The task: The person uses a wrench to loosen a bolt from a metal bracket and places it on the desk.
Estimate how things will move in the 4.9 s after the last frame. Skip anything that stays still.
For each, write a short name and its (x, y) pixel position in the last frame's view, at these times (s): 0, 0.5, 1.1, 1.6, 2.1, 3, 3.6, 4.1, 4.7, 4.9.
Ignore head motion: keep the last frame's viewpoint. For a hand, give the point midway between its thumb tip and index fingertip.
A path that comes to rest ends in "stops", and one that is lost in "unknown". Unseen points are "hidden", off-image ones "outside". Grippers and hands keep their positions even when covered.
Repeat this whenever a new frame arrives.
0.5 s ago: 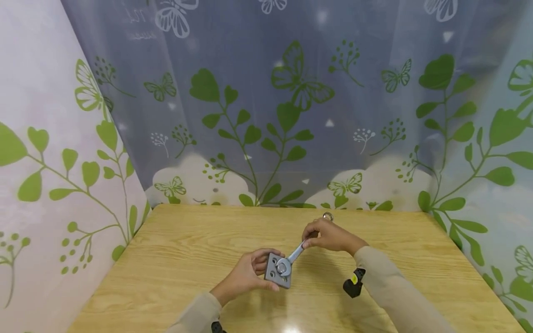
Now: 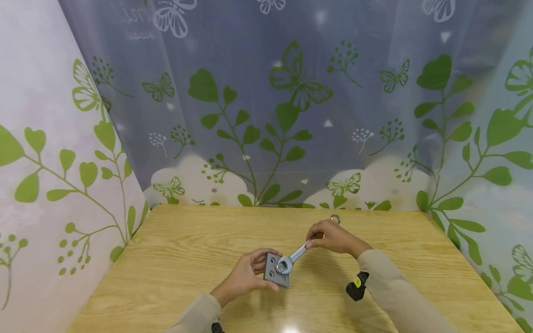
silver combination wrench: (309, 244) (321, 252) (304, 269) (296, 273) (298, 270) (310, 247) (308, 242) (327, 246) (308, 263) (301, 266)
gray metal bracket: (277, 270) (269, 254) (265, 250) (263, 248) (265, 247) (278, 265) (280, 269) (269, 256) (264, 248) (263, 248)
silver hex bolt: (281, 267) (272, 252) (268, 246) (267, 246) (268, 245) (281, 263) (284, 267) (272, 254) (267, 246) (266, 245)
left hand: (279, 263) (271, 248) (269, 243) (269, 242) (269, 241) (279, 257) (281, 261) (270, 248) (267, 240) (266, 240)
right hand: (304, 242) (312, 248) (301, 266) (293, 270) (295, 267) (305, 243) (305, 240) (318, 244) (301, 259) (296, 262)

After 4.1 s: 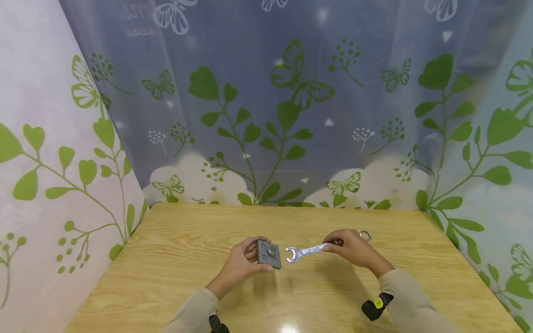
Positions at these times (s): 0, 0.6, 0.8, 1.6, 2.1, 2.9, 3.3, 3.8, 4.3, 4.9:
silver combination wrench: (327, 245) (308, 262) (301, 265) (294, 268) (298, 268) (310, 251) (305, 242) (307, 238) (328, 237) (346, 258)
gray metal bracket: (269, 254) (264, 247) (263, 247) (262, 247) (265, 248) (276, 263) (281, 271) (284, 275) (277, 270) (271, 255)
silver hex bolt: (272, 253) (267, 244) (266, 244) (266, 244) (268, 246) (279, 260) (284, 269) (288, 273) (280, 268) (274, 253)
left hand: (270, 247) (267, 239) (267, 239) (267, 239) (269, 241) (277, 254) (281, 262) (285, 266) (278, 262) (272, 248)
right hand: (319, 243) (302, 258) (296, 261) (290, 265) (293, 265) (303, 247) (301, 241) (302, 239) (318, 237) (341, 254)

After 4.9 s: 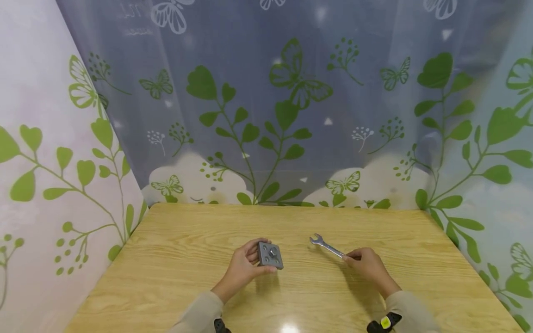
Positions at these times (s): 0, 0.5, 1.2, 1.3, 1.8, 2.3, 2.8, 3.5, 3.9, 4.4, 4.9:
silver combination wrench: (346, 258) (354, 270) (353, 274) stops
silver hex bolt: (273, 253) (273, 252) (271, 251) (272, 252) (275, 252) (282, 254) (282, 257) (283, 255) (283, 254) (285, 258) (284, 258)
left hand: (271, 248) (271, 246) (269, 246) (269, 245) (273, 247) (279, 249) (281, 252) stops
right hand: (340, 253) (349, 266) (347, 269) (347, 269) (338, 261) (288, 247) (280, 249) stops

